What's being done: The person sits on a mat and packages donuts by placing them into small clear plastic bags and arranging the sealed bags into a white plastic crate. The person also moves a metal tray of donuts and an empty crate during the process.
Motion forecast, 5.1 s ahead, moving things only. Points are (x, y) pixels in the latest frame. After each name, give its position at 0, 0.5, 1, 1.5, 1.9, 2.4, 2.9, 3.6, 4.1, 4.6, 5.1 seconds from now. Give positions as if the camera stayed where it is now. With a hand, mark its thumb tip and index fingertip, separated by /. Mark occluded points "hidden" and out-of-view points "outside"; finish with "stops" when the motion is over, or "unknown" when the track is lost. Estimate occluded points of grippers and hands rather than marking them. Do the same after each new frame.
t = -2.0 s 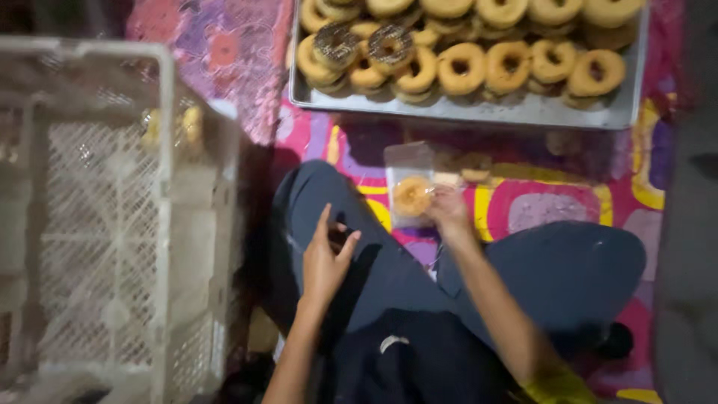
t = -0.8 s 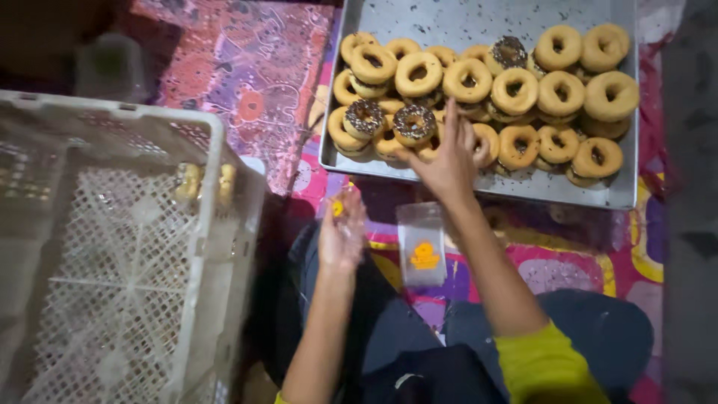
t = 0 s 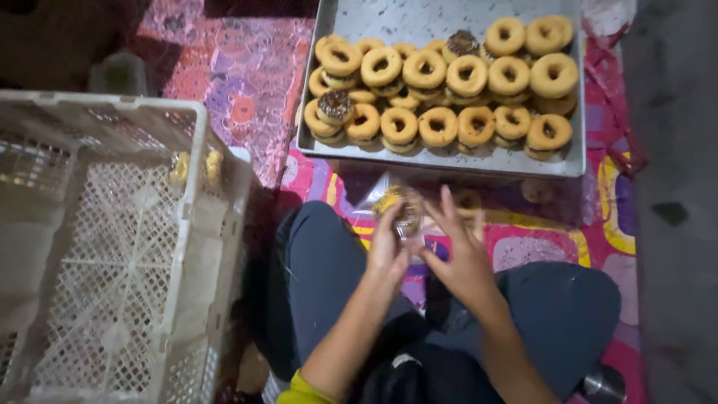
donut in clear bag: (468, 203) (468, 203) (468, 203) (468, 203) (468, 203) (476, 204) (138, 241) (155, 186) (160, 170) stops
chocolate sprinkle donut: (402, 213) (428, 273) (399, 271) (373, 270) (366, 275) (463, 205) (201, 243) (187, 197) (179, 172) stops
clear bag with yellow logo: (389, 203) (427, 261) (451, 330) (373, 266) (366, 275) (463, 205) (202, 243) (187, 197) (179, 172) stops
clear bag with yellow logo: (402, 226) (402, 226) (402, 226) (402, 226) (402, 226) (402, 226) (402, 226) (402, 226) (402, 226) (394, 246) (382, 239)
donut in clear bag: (466, 212) (466, 212) (466, 212) (466, 212) (466, 212) (468, 216) (128, 245) (138, 188) (141, 167) stops
left hand: (400, 201)/(407, 193) (417, 249)/(430, 248) (444, 338)/(456, 340) (348, 269)/(347, 265) (352, 291)/(349, 283) (456, 194)/(459, 201) (209, 278)/(87, 230) (195, 147)/(125, 109) (389, 261)/(383, 217) (388, 262)/(386, 214) (365, 222)/(370, 218)
right hand: (419, 241)/(453, 186) (453, 261)/(447, 246) (468, 331)/(461, 279) (392, 247)/(382, 248) (384, 277)/(381, 265) (475, 196)/(476, 204) (427, 248)/(418, 234) (464, 251)/(455, 244) (389, 239)/(391, 232) (380, 226)/(386, 221) (384, 275)/(379, 238)

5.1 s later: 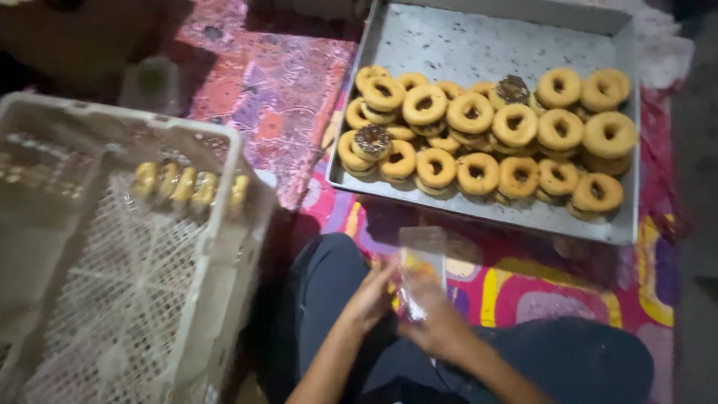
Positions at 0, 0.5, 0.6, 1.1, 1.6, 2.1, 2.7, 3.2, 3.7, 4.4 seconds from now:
chocolate sprinkle donut: (371, 141) (366, 146) (367, 148) (445, 270) (466, 314) outside (420, 360) (385, 330) (352, 362) (379, 306)
clear bag with yellow logo: (411, 290) (337, 231) (336, 229) (426, 253) (458, 319) (480, 391) (475, 401) (385, 326) (349, 351) (379, 306)
left hand: (388, 263)/(392, 256) (316, 229)/(342, 216) (315, 227)/(338, 213) (429, 249)/(438, 242) (463, 327)/(458, 305) (469, 370)/(484, 355) outside (358, 321)/(362, 317) (311, 323)/(320, 317) (361, 325)/(356, 307)
right hand: (407, 326)/(406, 287) (351, 162)/(385, 116) (352, 164)/(380, 120) (435, 290)/(487, 236) (470, 304)/(467, 295) (521, 355)/(532, 344) (492, 399)/(484, 343) (419, 304)/(402, 303) (356, 318)/(348, 313) (393, 312)/(396, 292)

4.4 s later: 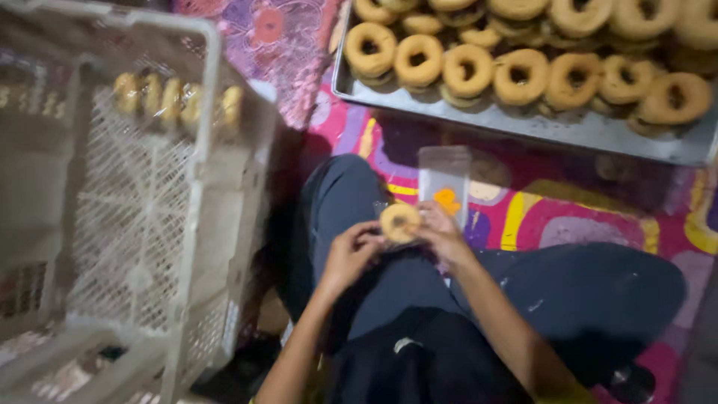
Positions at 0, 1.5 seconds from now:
chocolate sprinkle donut: (399, 222) (545, 193)
clear bag with yellow logo: (399, 222) (545, 193)
clear bag with yellow logo: (444, 189) (434, 176)
golden ring donut: (702, 13) (717, 60)
left hand: (379, 242)/(375, 224) (430, 171)/(453, 168)
right hand: (415, 228)/(418, 208) outside

